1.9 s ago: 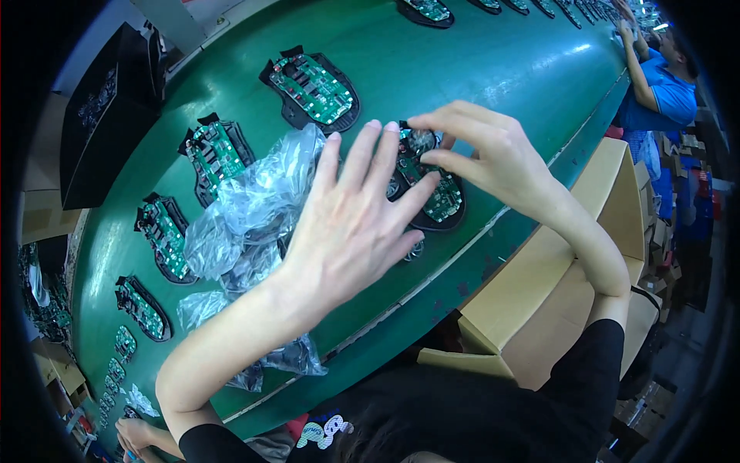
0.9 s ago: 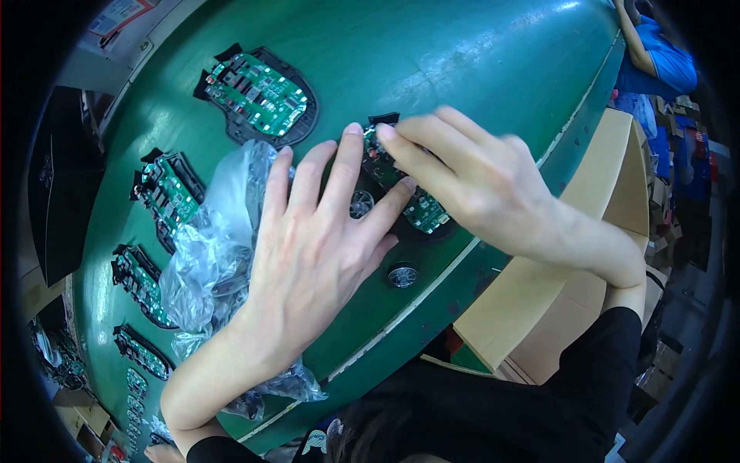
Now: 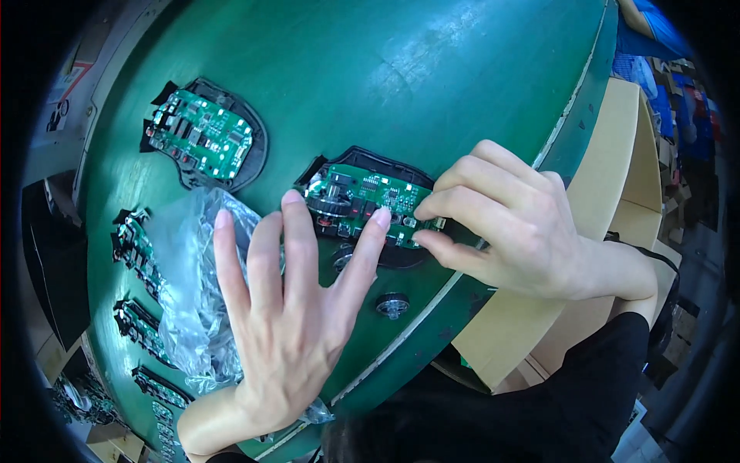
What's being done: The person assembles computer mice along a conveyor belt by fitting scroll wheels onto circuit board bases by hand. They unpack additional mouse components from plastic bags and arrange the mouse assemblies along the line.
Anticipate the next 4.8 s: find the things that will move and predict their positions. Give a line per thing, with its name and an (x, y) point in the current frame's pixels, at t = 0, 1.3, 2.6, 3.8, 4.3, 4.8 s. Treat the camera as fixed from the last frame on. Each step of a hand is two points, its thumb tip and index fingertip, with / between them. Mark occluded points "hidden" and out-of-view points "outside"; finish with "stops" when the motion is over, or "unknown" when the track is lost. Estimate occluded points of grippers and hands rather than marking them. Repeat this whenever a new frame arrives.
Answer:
black mouse base with green circuit board: (372, 206) (383, 189) outside stops
black mouse base with green circuit board: (206, 133) (206, 133) (206, 133) (315, 275) stops
black and silver scroll wheel: (331, 206) (343, 196) hidden hidden hidden hidden
black and silver scroll wheel: (345, 258) (345, 258) (338, 244) (269, 253) (277, 244) (280, 249)
clear plastic parts bag: (199, 272) (199, 272) (236, 320) (288, 292) stops
left hand: (337, 275)/(372, 216) (336, 269)/(379, 210) (257, 355)/(233, 333) (314, 333)/(304, 289) (316, 333)/(314, 285) (297, 334)/(251, 267)
right hand: (434, 227)/(435, 212) (456, 230)/(441, 208) (361, 269)/(326, 218) (293, 264)/(239, 243) (308, 241)/(265, 222) (305, 255)/(293, 242)

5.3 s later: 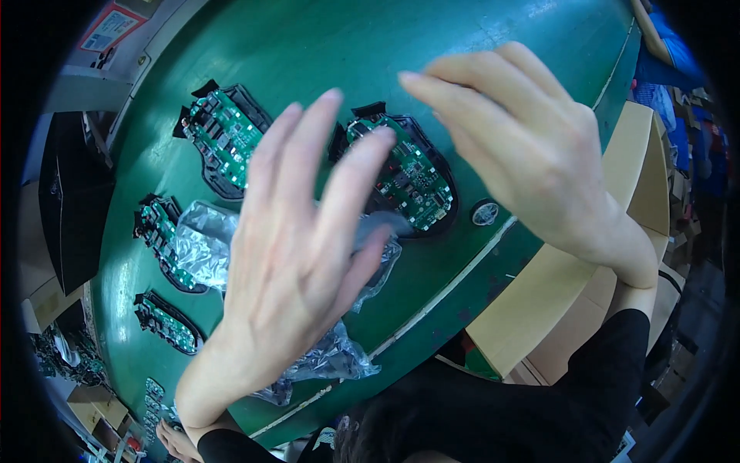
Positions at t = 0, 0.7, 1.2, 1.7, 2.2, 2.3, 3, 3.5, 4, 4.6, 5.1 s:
black mouse base with green circuit board: (401, 174) (391, 192) (401, 193) (396, 189) (309, 73) (271, 13) (209, 29) (209, 29) hidden hidden hidden
black mouse base with green circuit board: (225, 138) (225, 138) (225, 138) (225, 138) (225, 138) (225, 138) (225, 138) (241, 121) (350, 289) stops
black and silver scroll wheel: (370, 150) (353, 186) (360, 184) (363, 177) hidden hidden hidden hidden hidden hidden hidden
black and silver scroll wheel: (484, 213) (484, 213) (484, 213) (484, 213) (484, 213) (484, 213) (498, 207) (485, 314) (326, 251) (309, 258) (314, 264)
clear plastic parts bag: (376, 249) (376, 249) (376, 249) (376, 249) (341, 292) (350, 300) (259, 347) (221, 345) stops
left hand: (345, 234)/(376, 135) (356, 264)/(398, 208) (356, 269)/(401, 207) (374, 270)/(415, 201) (380, 336)/(382, 273) (387, 347)/(389, 283) (287, 371)/(272, 352) (275, 171)/(243, 106) (344, 339)/(345, 301) (334, 342)/(337, 296) (332, 341)/(337, 299)
right hand: (447, 134)/(417, 102) (438, 223)/(440, 211) (461, 223)/(455, 208) (467, 240)/(441, 219) (371, 121)/(334, 87) (314, 54)/(285, 25) (496, 234)/(475, 203) (490, 360)/(444, 272) (336, 281)/(302, 238) (338, 274)/(294, 271) (360, 286)/(305, 272)

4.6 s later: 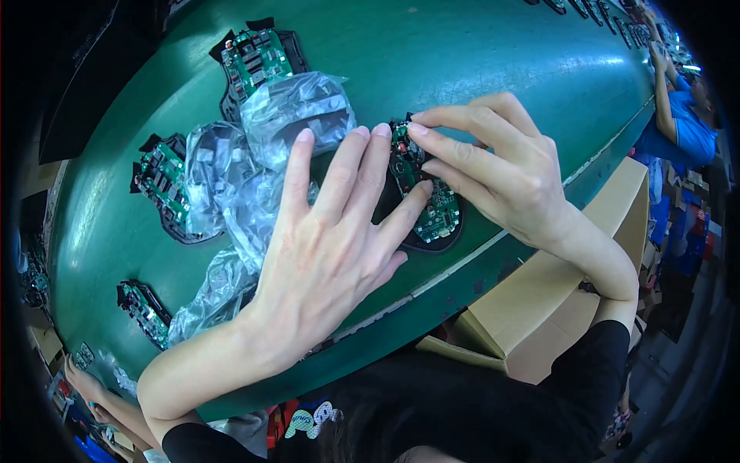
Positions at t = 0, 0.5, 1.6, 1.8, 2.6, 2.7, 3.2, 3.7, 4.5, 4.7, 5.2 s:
black mouse base with green circuit board: (424, 189) (426, 187) (414, 201) (412, 201) (425, 192) (425, 189) (432, 199) (432, 191) outside stops
black and silver scroll wheel: (414, 141) (417, 148) (388, 192) (388, 191) (404, 177) (406, 175) (405, 179) (413, 170) hidden hidden hidden
clear plastic parts bag: (297, 116) (297, 116) (297, 116) (297, 116) (297, 116) (297, 116) (297, 116) (297, 116) (297, 116) (297, 116) (398, 116)
clear plastic parts bag: (217, 295) (217, 295) (217, 295) (217, 295) (217, 295) (217, 295) (217, 295) (217, 295) (217, 295) (217, 295) (262, 245)
left hand: (378, 258)/(418, 191) (378, 254)/(420, 192) (351, 260)/(410, 215) (350, 259)/(410, 213) (366, 243)/(417, 205) (369, 240)/(417, 204) (376, 261)/(437, 208) (199, 290)/(172, 211) (341, 361)/(368, 337) (331, 364)/(335, 334) (261, 342)/(266, 322)
right hand: (434, 164)/(417, 134) (450, 181)/(429, 137) (446, 230)/(457, 221) (446, 235)/(455, 225) (452, 223)/(462, 218) (452, 223)/(464, 218) (468, 241)/(470, 227) (464, 258)/(461, 231) (348, 129)/(264, 54) (293, 164)/(267, 33) (372, 154)/(384, 86)

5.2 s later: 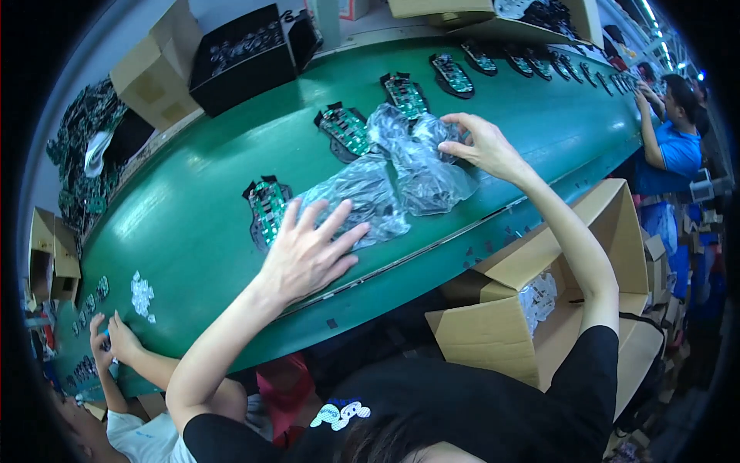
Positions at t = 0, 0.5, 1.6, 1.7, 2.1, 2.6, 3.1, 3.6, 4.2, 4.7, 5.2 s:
clear plastic parts bag: (445, 137) (523, 123) (501, 138) (496, 118) (500, 122) (518, 136) (533, 125) (584, 207) hidden hidden hidden
clear plastic parts bag: (430, 182) (430, 182) (430, 182) (430, 182) (430, 182) (430, 182) (430, 182) (441, 174) (494, 112) (508, 137) (503, 137)
clear plastic parts bag: (361, 203) (401, 206) stops
black plastic mouse component: hidden (527, 120) (502, 134) (495, 108) (489, 101) (525, 145) (526, 183) (526, 183) hidden hidden hidden
black plastic mouse component: hidden hidden hidden hidden hidden hidden hidden hidden (488, 112) (512, 151) (515, 148)
left hand: (347, 262)/(365, 228) (490, 161)/(492, 102) (499, 120)/(483, 128) (491, 100)/(481, 117) (464, 98)/(463, 100) (499, 121)/(495, 75) (532, 120)/(517, 96) (450, 151)/(449, 142) (463, 83)/(452, 89) (500, 104)/(494, 105) (514, 123)/(500, 107)
right hand: (435, 147)/(438, 123) (530, 119)/(514, 110) (526, 127)/(509, 123) (532, 124)/(512, 117) (538, 120)/(529, 113) (543, 124)/(531, 115) (556, 80)/(539, 81) (514, 197)/(525, 161) (480, 144)/(494, 115) (520, 112)/(518, 105) (518, 97)/(515, 87)

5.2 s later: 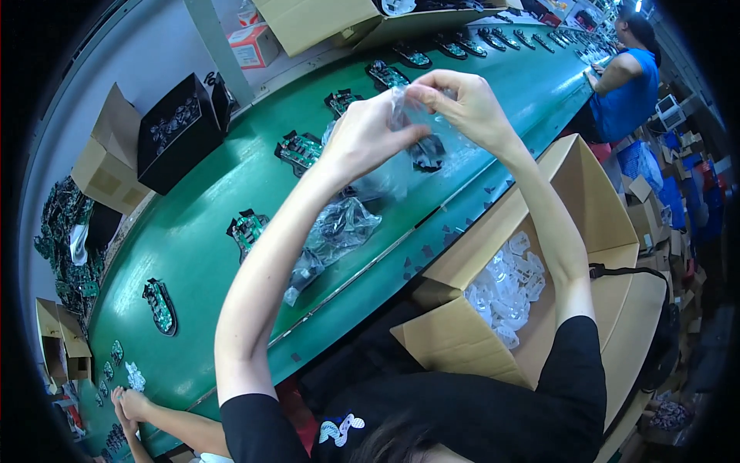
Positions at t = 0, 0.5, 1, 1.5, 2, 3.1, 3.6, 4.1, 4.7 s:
clear plastic parts bag: (399, 145) (385, 135) (414, 118) (511, 94) (493, 159) (488, 173) (470, 153) (477, 128) (486, 127)
clear plastic parts bag: hidden hidden hidden hidden (353, 108) (420, 130) (410, 134) (408, 63) (470, 100)
clear plastic parts bag: (341, 228) (341, 228) (341, 228) (341, 228) (341, 228) (341, 228) (341, 228) (341, 228) (361, 183)
black plastic mouse component: (423, 148) (407, 106) (400, 143) (402, 141) (402, 141) hidden hidden hidden hidden
black plastic mouse component: hidden hidden hidden hidden hidden (405, 126) (428, 136) (410, 128) (410, 128)
left hand: (417, 123)/(402, 110) (380, 97)/(378, 99) (372, 102)/(372, 100) (382, 131)/(376, 87) (345, 123)/(336, 112) (379, 104)/(381, 110) (367, 104)/(364, 103) (392, 97)/(382, 90) (396, 207)/(389, 159)
right hand: (408, 96)/(408, 86) (426, 118)/(421, 108) (429, 97)/(422, 86) (502, 59)/(483, 84) (448, 99)/(448, 108) (446, 143)/(434, 141) (439, 124)/(436, 115) (446, 100)/(454, 96) (481, 83)/(470, 87)

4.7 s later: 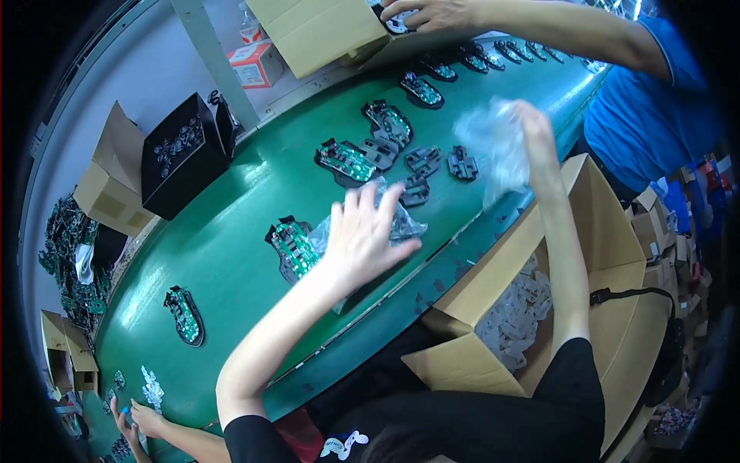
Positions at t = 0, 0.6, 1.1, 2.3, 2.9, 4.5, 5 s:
clear plastic parts bag: (504, 168) (457, 223) (437, 216) (519, 155) (415, 266) (464, 222) (463, 254)
clear plastic parts bag: (486, 133) (457, 223) (437, 216) (519, 155) (415, 266) (464, 222) (463, 254)
clear plastic parts bag: (376, 220) (328, 227) (351, 195) (494, 134) (395, 286) (464, 230) (459, 263)
clear plastic parts bag: (333, 296) (333, 296) (333, 296) (333, 296) (334, 232) (386, 198) (386, 205)
black plastic mouse component: hidden (338, 220) (356, 184) (382, 206) hidden hidden hidden
left hand: (409, 238)/(402, 190) (316, 198)/(314, 191) (337, 154)/(365, 156) (356, 277)/(355, 217) (321, 197)/(328, 179) (378, 211)/(368, 166) (375, 199)/(364, 186)
right hand: (494, 110)/(483, 114) (412, 196)/(406, 167) (389, 162)/(380, 146) (522, 95)/(507, 103) (363, 237)/(357, 195) (449, 172)/(429, 165) (420, 222)/(428, 183)

